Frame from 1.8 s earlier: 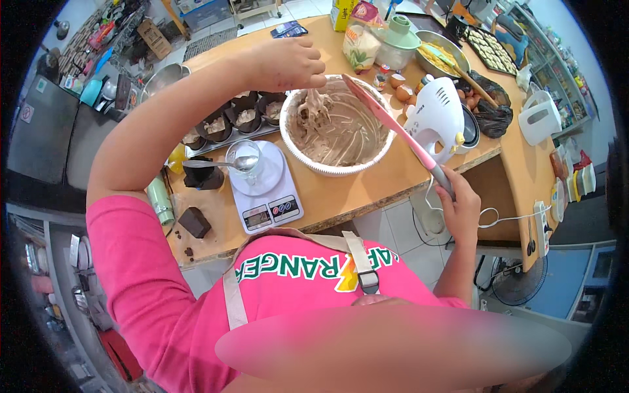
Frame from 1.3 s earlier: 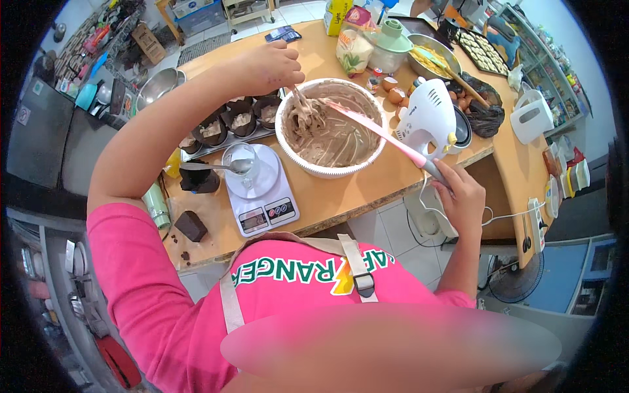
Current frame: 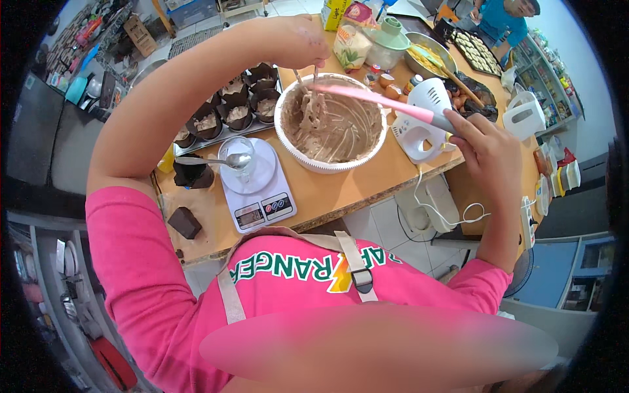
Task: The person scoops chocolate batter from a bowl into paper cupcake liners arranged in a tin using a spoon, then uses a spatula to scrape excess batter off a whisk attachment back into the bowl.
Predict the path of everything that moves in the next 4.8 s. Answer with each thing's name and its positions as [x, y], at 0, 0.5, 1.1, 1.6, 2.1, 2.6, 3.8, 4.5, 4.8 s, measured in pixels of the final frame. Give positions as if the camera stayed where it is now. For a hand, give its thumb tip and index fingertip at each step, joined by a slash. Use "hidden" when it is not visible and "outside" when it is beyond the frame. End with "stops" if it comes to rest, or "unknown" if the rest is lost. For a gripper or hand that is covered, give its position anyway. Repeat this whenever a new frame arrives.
pink spatula with grey handle: [385, 102] [392, 133] [389, 121] [391, 122] [412, 106] [403, 130] [421, 108] [408, 123] [434, 107]
metal whisk beater attachment: [313, 104] [311, 103] [315, 112] [317, 114] [323, 119] [319, 120] [330, 120] stops
left hand: [316, 61]/[310, 58] [304, 63]/[301, 60] [319, 74]/[316, 72] [322, 78]/[318, 75] [326, 82]/[325, 82] [314, 75]/[314, 76] [337, 77]/[331, 74] stops
right hand: [456, 136]/[451, 108] [463, 162]/[456, 136] [464, 141]/[454, 117] [467, 142]/[457, 119] [495, 129]/[482, 102] [477, 141]/[465, 119] [500, 138]/[489, 103] [486, 146]/[475, 114] [516, 141]/[507, 108]

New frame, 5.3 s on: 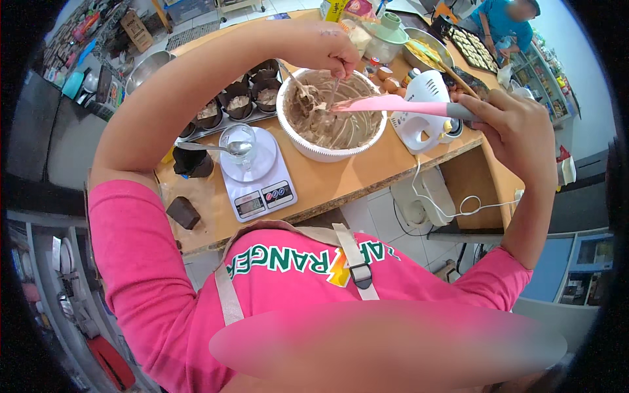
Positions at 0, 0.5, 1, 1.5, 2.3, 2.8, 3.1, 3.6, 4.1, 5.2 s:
pink spatula with grey handle: [407, 106] [408, 120] [413, 112] [425, 92] [417, 102] [402, 112] [414, 93] [408, 106] [399, 111] [401, 101]
left hand: [339, 74]/[340, 72] [337, 75]/[338, 72] [321, 83]/[319, 80] [322, 74]/[319, 71] [326, 76]/[324, 74] [327, 77]/[325, 74] [326, 80]/[328, 77] [324, 77]/[327, 73] [323, 71]/[324, 70] [325, 78]/[324, 74]
right hand: [481, 120]/[469, 96] [478, 135]/[466, 112] [481, 124]/[471, 107] [501, 118]/[488, 87] [493, 120]/[481, 95] [477, 117]/[462, 100] [495, 108]/[479, 80] [484, 118]/[472, 94] [469, 122]/[458, 103] [472, 101]/[455, 89]

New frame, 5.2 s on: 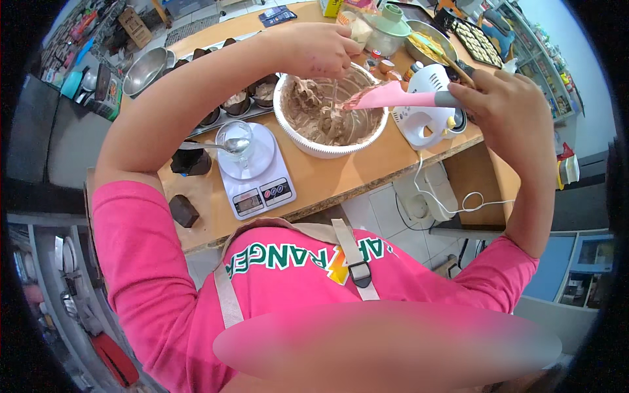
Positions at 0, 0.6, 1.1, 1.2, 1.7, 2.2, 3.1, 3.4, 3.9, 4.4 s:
pink spatula with grey handle: [405, 98] [404, 111] [377, 100] [374, 103] [373, 110] [401, 100] [379, 128] [374, 121] [418, 115] [434, 107]
metal whisk beater attachment: [333, 111] [332, 109] [331, 110] [330, 110] [333, 107] [336, 108] [330, 107] [328, 107] [344, 83] [317, 60]
left hand: [326, 72]/[325, 68] [317, 68]/[320, 67] [313, 72]/[315, 70] [312, 73]/[314, 70] [340, 69]/[338, 62] [340, 66]/[339, 61] [332, 62]/[328, 58] [320, 67]/[315, 65] [312, 46]/[305, 46] [244, 80]/[238, 104]
right hand: [480, 101]/[462, 87] [478, 113]/[466, 105] [439, 102]/[437, 102] [432, 105]/[431, 106] [426, 104]/[425, 106] [480, 106]/[472, 96] [441, 124]/[444, 128] [436, 123]/[425, 114] [491, 139]/[481, 120] [500, 162]/[503, 136]

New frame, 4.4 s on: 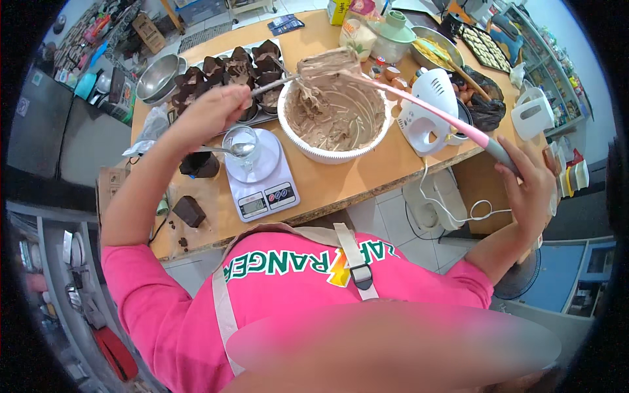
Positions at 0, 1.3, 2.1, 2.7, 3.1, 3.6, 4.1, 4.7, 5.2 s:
pink spatula with grey handle: [432, 110] [378, 112] [389, 139] [425, 149] [430, 123] [422, 132] [447, 143] [442, 120] [428, 116]
metal whisk beater attachment: [316, 67] [330, 93] [337, 70] [351, 80] [347, 69] [334, 74] [325, 79] [339, 76] [333, 71]
left hand: [248, 87]/[242, 109] [300, 145]/[294, 165] [303, 131]/[301, 155] [336, 126]/[340, 146] [329, 125]/[333, 145] [329, 123]/[336, 143] [326, 123]/[333, 140] stops
right hand: [501, 164]/[503, 137] [396, 174]/[405, 156] [448, 178]/[442, 154] [496, 191]/[480, 160] [503, 174]/[496, 143] [474, 168]/[467, 152] [505, 178]/[499, 162] [496, 158]/[490, 135] [480, 167]/[480, 141]

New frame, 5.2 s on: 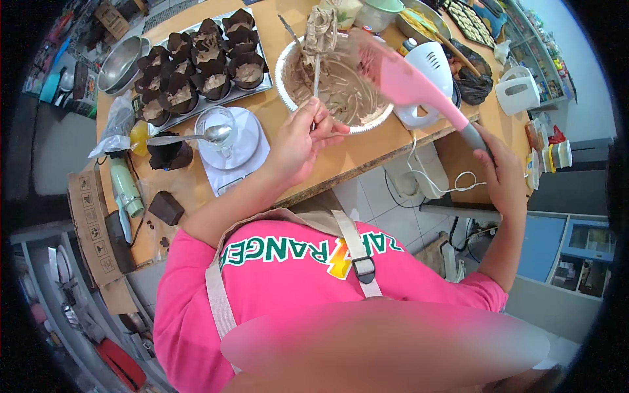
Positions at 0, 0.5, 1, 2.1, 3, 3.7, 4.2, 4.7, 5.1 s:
pink spatula with grey handle: [425, 91] [386, 112] [414, 128] [418, 114] [443, 104] [430, 102] [421, 131] [461, 131] [419, 118]
right hand: [478, 148]/[479, 121] [445, 159]/[445, 142] [476, 173]/[471, 155] [462, 165]/[455, 152] [493, 155]/[492, 134] [473, 163]/[477, 141] [481, 180]/[474, 161] [513, 183]/[513, 166] [466, 173]/[462, 152]

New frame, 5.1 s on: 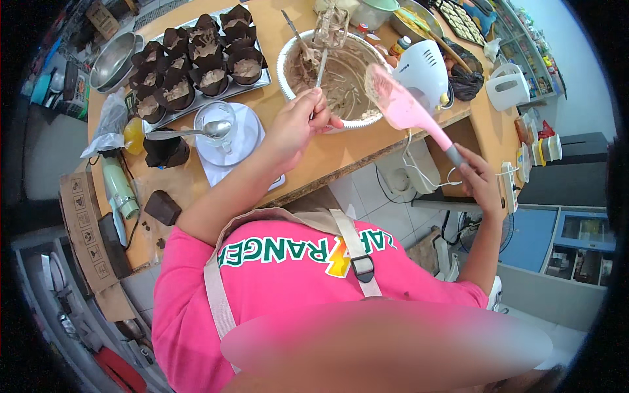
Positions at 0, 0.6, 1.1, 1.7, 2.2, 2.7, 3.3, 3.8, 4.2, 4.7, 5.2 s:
pink spatula with grey handle: [415, 113] [479, 105] [413, 79] [401, 88] [339, 120] [359, 84] [358, 101] [329, 119] [323, 123] [354, 94] [318, 137]
metal whisk beater attachment: [330, 36] [330, 37] [272, 43] [308, 6] [342, 13] [343, 18] [312, 8] outside outside [323, 10] [346, 11]
white mixing bowl of batter: [337, 80] [343, 80] [325, 101] stops
left hand: [314, 84]/[316, 109] [311, 85]/[311, 109] [252, 108]/[257, 134] [266, 79]/[277, 96] [293, 92]/[302, 105] [300, 86]/[284, 115] [240, 65]/[319, 105] [260, 119]/[321, 80] [326, 123]/[332, 88] [323, 130]/[311, 103] [294, 130]/[315, 119]
right hand: [462, 165]/[457, 145] [496, 175]/[498, 154] [417, 150]/[418, 129] [418, 135]/[417, 123] [391, 147]/[392, 132] [395, 133]/[397, 120] [401, 145]/[398, 132] [383, 149]/[383, 135] [378, 148]/[381, 132] [396, 133]/[394, 119] [384, 152]/[392, 127]

